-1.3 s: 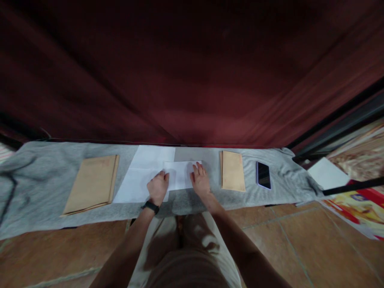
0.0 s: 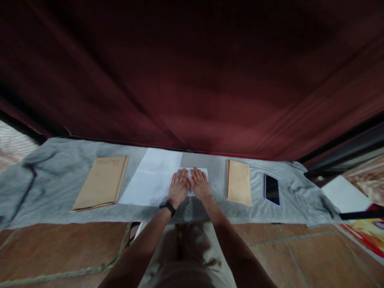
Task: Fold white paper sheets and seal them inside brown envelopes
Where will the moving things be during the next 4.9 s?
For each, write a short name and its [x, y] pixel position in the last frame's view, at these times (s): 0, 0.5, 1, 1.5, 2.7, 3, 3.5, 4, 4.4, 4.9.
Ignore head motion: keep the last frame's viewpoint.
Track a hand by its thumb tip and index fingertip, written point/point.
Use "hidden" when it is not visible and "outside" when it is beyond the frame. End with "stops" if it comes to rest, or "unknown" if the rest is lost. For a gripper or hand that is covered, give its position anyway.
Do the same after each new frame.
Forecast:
left hand: [186, 182]/[187, 172] [178, 180]/[174, 170] [189, 184]/[187, 174] [184, 187]/[180, 176] [186, 186]/[183, 176] [193, 183]/[196, 175] [183, 182]/[182, 171] stops
right hand: [190, 180]/[191, 171] [198, 180]/[201, 171] [198, 180]/[201, 171] [198, 180]/[201, 171] [196, 181]/[198, 173] [197, 182]/[198, 173] [197, 181]/[199, 172] [188, 183]/[188, 174] [207, 182]/[209, 175] [208, 180]/[206, 183]

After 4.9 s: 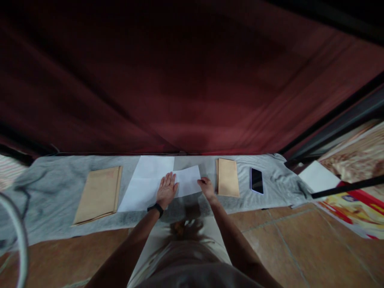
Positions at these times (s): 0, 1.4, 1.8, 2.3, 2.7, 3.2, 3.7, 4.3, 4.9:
left hand: [178, 184]/[176, 175] [185, 187]/[184, 177] [184, 191]/[185, 181] [178, 189]/[174, 179] [185, 187]/[183, 177] [182, 188]/[180, 177] [180, 189]/[180, 178] [180, 189]/[177, 178] [183, 187]/[181, 177]
right hand: [200, 180]/[198, 183] [188, 192]/[186, 183] [183, 183]/[181, 177] [194, 185]/[196, 175] [197, 186]/[199, 177] [197, 186]/[200, 177] [182, 186]/[182, 178] [195, 187]/[196, 177] [195, 187]/[197, 177]

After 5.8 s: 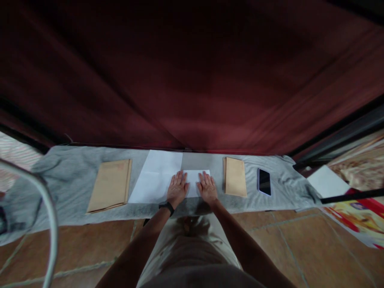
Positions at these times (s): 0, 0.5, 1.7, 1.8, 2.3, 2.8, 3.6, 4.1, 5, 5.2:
folded white paper sheet: [192, 183] [192, 184] [193, 183] [192, 183] [193, 182] [192, 175] [192, 188] stops
left hand: [187, 185]/[185, 174] [179, 185]/[176, 175] [179, 196]/[178, 184] [179, 196]/[178, 184] [180, 196]/[178, 185] [172, 191]/[170, 180] [200, 191]/[203, 184] [204, 187]/[208, 180] [192, 206]/[195, 193] [187, 213]/[192, 201]
right hand: [199, 184]/[200, 175] [206, 185]/[208, 176] [210, 187]/[212, 179] [210, 186]/[211, 179] [209, 184]/[208, 186] [206, 188]/[200, 186] [202, 213]/[196, 203] stops

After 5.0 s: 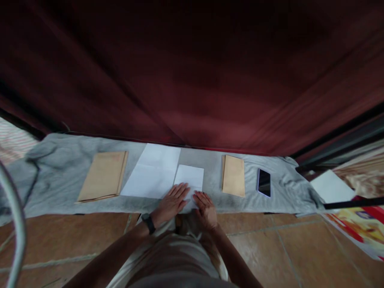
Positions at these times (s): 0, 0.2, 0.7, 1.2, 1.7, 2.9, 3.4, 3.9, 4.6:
folded white paper sheet: [188, 186] [188, 187] [197, 180] [186, 181] [187, 184] [188, 182] [189, 182] [188, 183] [190, 173]
left hand: [187, 202]/[191, 190] [181, 209]/[187, 197] [187, 197]/[191, 193] unknown
right hand: [196, 209]/[193, 197] [196, 209]/[192, 197] [206, 194]/[196, 187] [186, 187]/[183, 176] [181, 191]/[179, 183] [186, 196]/[185, 186] [192, 208]/[190, 192] [196, 204]/[190, 195] [209, 191]/[210, 177]

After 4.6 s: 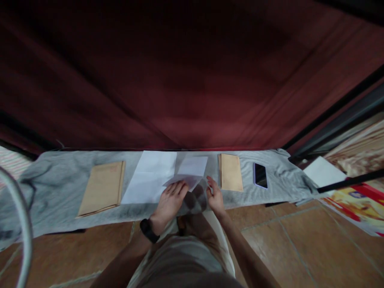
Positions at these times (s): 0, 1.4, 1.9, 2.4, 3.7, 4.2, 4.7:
folded white paper sheet: [188, 174] [188, 183] stops
left hand: [182, 195]/[189, 190] [178, 184]/[176, 190] [178, 185]/[176, 189] [177, 184]/[176, 186] [177, 182]/[175, 181] [177, 182]/[176, 177] [187, 186]/[184, 177]
right hand: [208, 190]/[208, 176] [201, 186]/[200, 188] [200, 183]/[202, 186] [200, 181]/[203, 183] [188, 184]/[188, 177] [187, 185]/[188, 176] [190, 186]/[188, 176]

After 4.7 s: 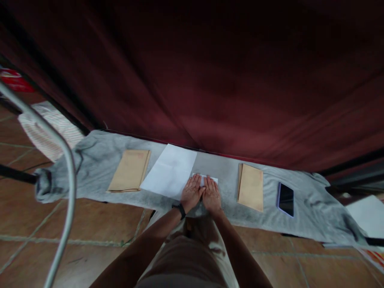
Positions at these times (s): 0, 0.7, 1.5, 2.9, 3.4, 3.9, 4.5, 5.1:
brown envelope: [129, 170] [129, 170] [129, 170] hidden hidden [166, 173] [155, 177] [158, 176]

